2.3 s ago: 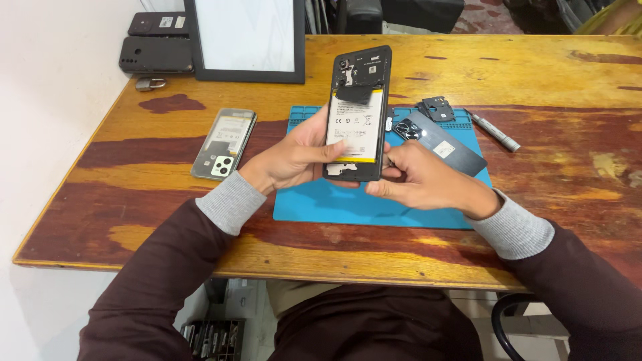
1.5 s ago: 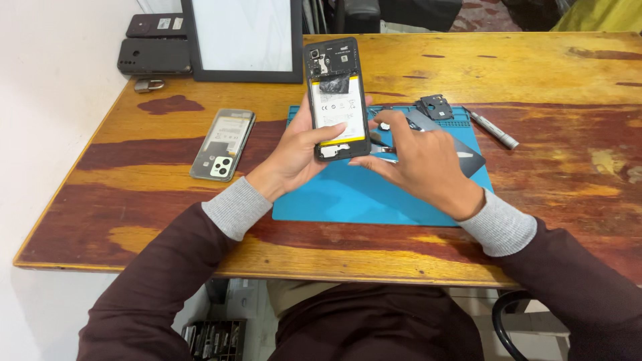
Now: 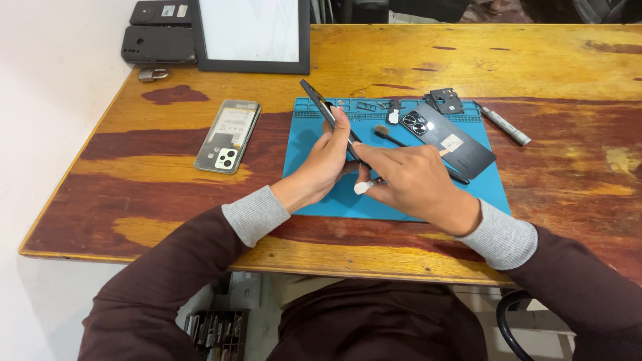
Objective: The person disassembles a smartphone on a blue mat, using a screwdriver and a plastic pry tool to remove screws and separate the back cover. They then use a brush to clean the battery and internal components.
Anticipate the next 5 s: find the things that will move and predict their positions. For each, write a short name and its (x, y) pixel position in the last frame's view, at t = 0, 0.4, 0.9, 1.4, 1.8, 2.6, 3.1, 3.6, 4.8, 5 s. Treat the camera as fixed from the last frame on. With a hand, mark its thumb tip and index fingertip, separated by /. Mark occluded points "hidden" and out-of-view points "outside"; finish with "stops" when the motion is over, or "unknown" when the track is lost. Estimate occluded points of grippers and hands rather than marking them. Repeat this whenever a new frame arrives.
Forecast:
opened smartphone body: (333, 120) (339, 120) (340, 120) (351, 107) (356, 109) (356, 114) (357, 124) (360, 126) (365, 142) (365, 142)
black plastic phone midframe: (316, 98) (322, 94) (322, 96) (332, 78) (337, 83) (337, 90) (339, 107) (343, 113) (354, 134) (356, 134)
flat metal pry tool: (372, 183) (377, 181) (376, 177) (399, 155) (399, 156) (398, 156) (399, 161) (401, 160) (392, 175) (395, 177)
left hand: (340, 111)/(342, 108) (347, 117)/(357, 117) (342, 116)/(360, 124) (358, 124)/(339, 91) (372, 137)/(342, 89) (373, 145)/(334, 89) (373, 138)/(341, 95) (374, 146)/(345, 107) (391, 173)/(356, 128) (394, 170)/(360, 126)
right hand: (360, 177)/(358, 147) (360, 179)/(362, 154) (362, 174)/(365, 140) (375, 157)/(375, 129) (378, 151)/(378, 129) (378, 153)/(376, 123) (380, 148)/(379, 128) (378, 151)/(380, 131) (371, 165)/(381, 145) (375, 163)/(378, 143)

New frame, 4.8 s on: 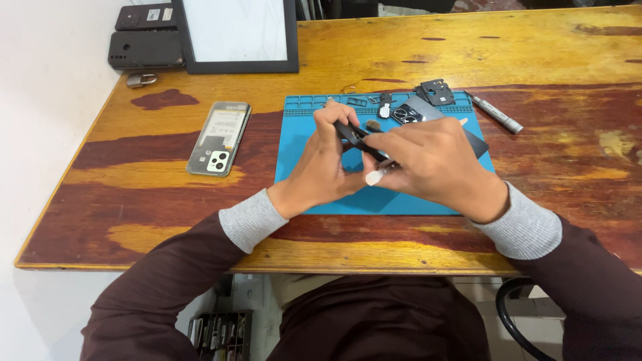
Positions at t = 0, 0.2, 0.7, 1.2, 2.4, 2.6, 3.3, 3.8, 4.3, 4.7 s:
opened smartphone body: (355, 138) (356, 138) (358, 139) (363, 145) (354, 127) (354, 127) (350, 126) (340, 139) (343, 151) (347, 152)
black plastic phone midframe: (344, 130) (345, 130) (347, 131) (348, 133) (334, 110) (335, 103) (337, 93) (348, 99) (357, 112) (360, 113)
white phone battery with yellow edges: hidden hidden hidden (374, 147) (373, 140) (370, 137) (354, 141) hidden hidden hidden
flat metal pry tool: (384, 170) (387, 173) (388, 174) (433, 82) hidden hidden (403, 118) (406, 118) (409, 117) (410, 115)
left hand: (384, 168)/(345, 124) (386, 165)/(350, 122) (378, 154)/(349, 125) (376, 169)/(350, 107) (354, 152)/(343, 91) (346, 141)/(349, 99) (331, 113)/(341, 104) (352, 125)/(356, 122) (355, 141)/(363, 116) (361, 144)/(368, 118)
right hand: (363, 162)/(371, 140) (366, 160)/(368, 138) (366, 152)/(371, 140) (389, 116)/(384, 100) (375, 171)/(370, 110) (369, 169)/(370, 105) (370, 122)/(366, 122) (362, 139)/(353, 139) (368, 124)/(368, 86) (372, 120)/(369, 88)

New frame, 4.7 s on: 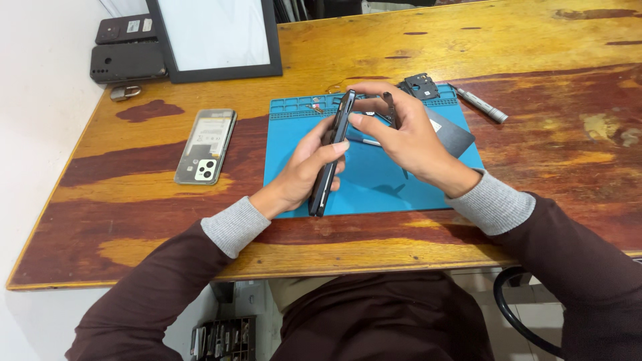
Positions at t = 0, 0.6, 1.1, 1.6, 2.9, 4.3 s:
opened smartphone body: (332, 153) (335, 159) (342, 162) (349, 161) (320, 135) (302, 157)
black plastic phone midframe: (342, 113) (347, 120) (357, 123) (359, 125) (324, 98) (316, 139)
white phone battery with yellow edges: hidden hidden hidden (338, 184) (322, 158) (279, 189)
flat metal pry tool: (392, 112) (393, 108) (386, 130) (389, 128) hidden (426, 127)
silver precision screwdriver: (481, 105) (481, 105) (481, 105) (481, 105) (481, 105) (349, 146)
left hand: (345, 145)/(352, 118) (351, 158)/(354, 117) (361, 161)/(365, 121) (367, 166)/(359, 123) (339, 131)/(309, 92) (315, 180)/(311, 109)
right hand: (354, 119)/(350, 88) (367, 109)/(359, 98) (376, 101)/(366, 102) (381, 102)/(349, 103) (417, 111)/(402, 101) (348, 158)/(339, 141)

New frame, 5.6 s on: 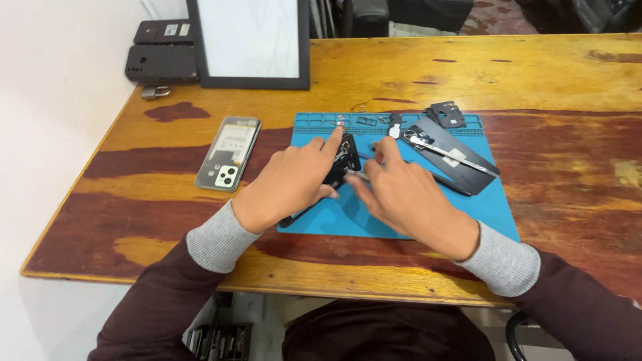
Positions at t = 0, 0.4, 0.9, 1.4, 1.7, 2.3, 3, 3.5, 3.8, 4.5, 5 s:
right hand: (351, 181)/(371, 165) (358, 185)/(369, 163) (357, 184)/(365, 170) (351, 175)/(373, 177) (352, 193)/(364, 160) (365, 177)/(365, 164) (362, 181)/(367, 164) (354, 192)/(366, 161) (366, 181)/(367, 164) (358, 183)/(370, 162) (364, 177)/(368, 158)

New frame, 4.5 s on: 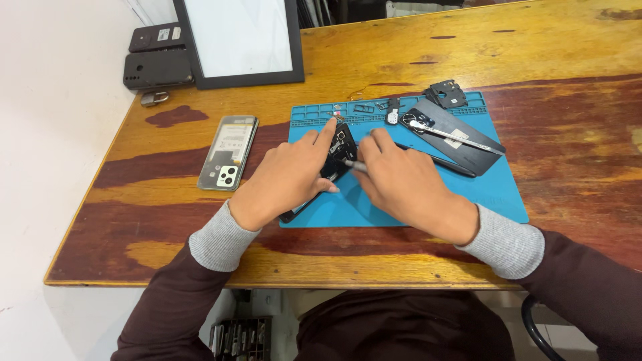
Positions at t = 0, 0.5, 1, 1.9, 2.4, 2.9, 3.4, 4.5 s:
opened smartphone body: (329, 170) (329, 170) (325, 171) (318, 179) (319, 176) (311, 178) stops
black plastic phone midframe: (340, 149) (344, 149) (342, 152) (344, 161) (351, 156) (381, 132) (371, 126) (379, 112)
white phone battery with yellow edges: hidden hidden (307, 197) (312, 184) (314, 180) (306, 185) stops
silver precision screwdriver: (358, 165) (360, 164) (364, 154) (379, 141) (386, 138) (405, 126) (411, 120) (417, 119)
left hand: (336, 195)/(332, 117) (337, 194)/(332, 117) (335, 192)/(329, 120) (338, 192)/(315, 125) (324, 195)/(319, 115) (318, 169)/(330, 94) (323, 134)/(325, 101) (322, 142)/(338, 91)
right hand: (358, 177)/(368, 155) (363, 171)/(366, 150) (359, 164)/(377, 154) (372, 152)/(383, 140) (379, 145)/(391, 141) (396, 134)/(409, 131) (400, 123)/(415, 124) (407, 124)/(419, 124)

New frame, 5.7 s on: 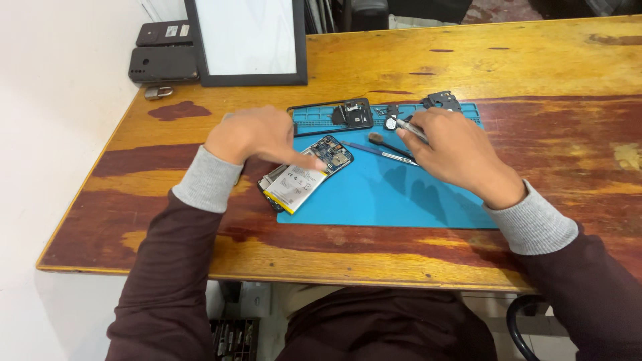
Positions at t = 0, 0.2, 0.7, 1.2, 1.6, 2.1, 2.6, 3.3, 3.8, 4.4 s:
white phone battery with yellow edges: (296, 185) (293, 186) (287, 186) (308, 171) (338, 131) (330, 124) (334, 131) (342, 141) (343, 138) (345, 136)
silver precision screwdriver: (410, 128) (408, 134) (362, 188) (375, 195) stops
black cleaning brush: (393, 149) (393, 149) (393, 149) (393, 149) (393, 149) (393, 151) (403, 107) (373, 147) (366, 139) (417, 96)
left hand: (313, 172)/(266, 157) (314, 193)/(274, 164) (307, 191)/(283, 160) (318, 170)/(322, 147) (329, 94)/(370, 118) (302, 78)/(364, 106) (309, 84)/(365, 111) (324, 92)/(375, 124) (325, 91)/(377, 121) (345, 108)/(343, 114)
right hand: (402, 136)/(416, 139) (400, 141)/(416, 144) (361, 204)/(372, 188) (402, 156)/(408, 152) (418, 163)/(421, 158) (402, 163)/(409, 150) (421, 114)/(423, 113) (390, 148)/(398, 155) (381, 140)/(394, 155) (426, 93)/(444, 119)

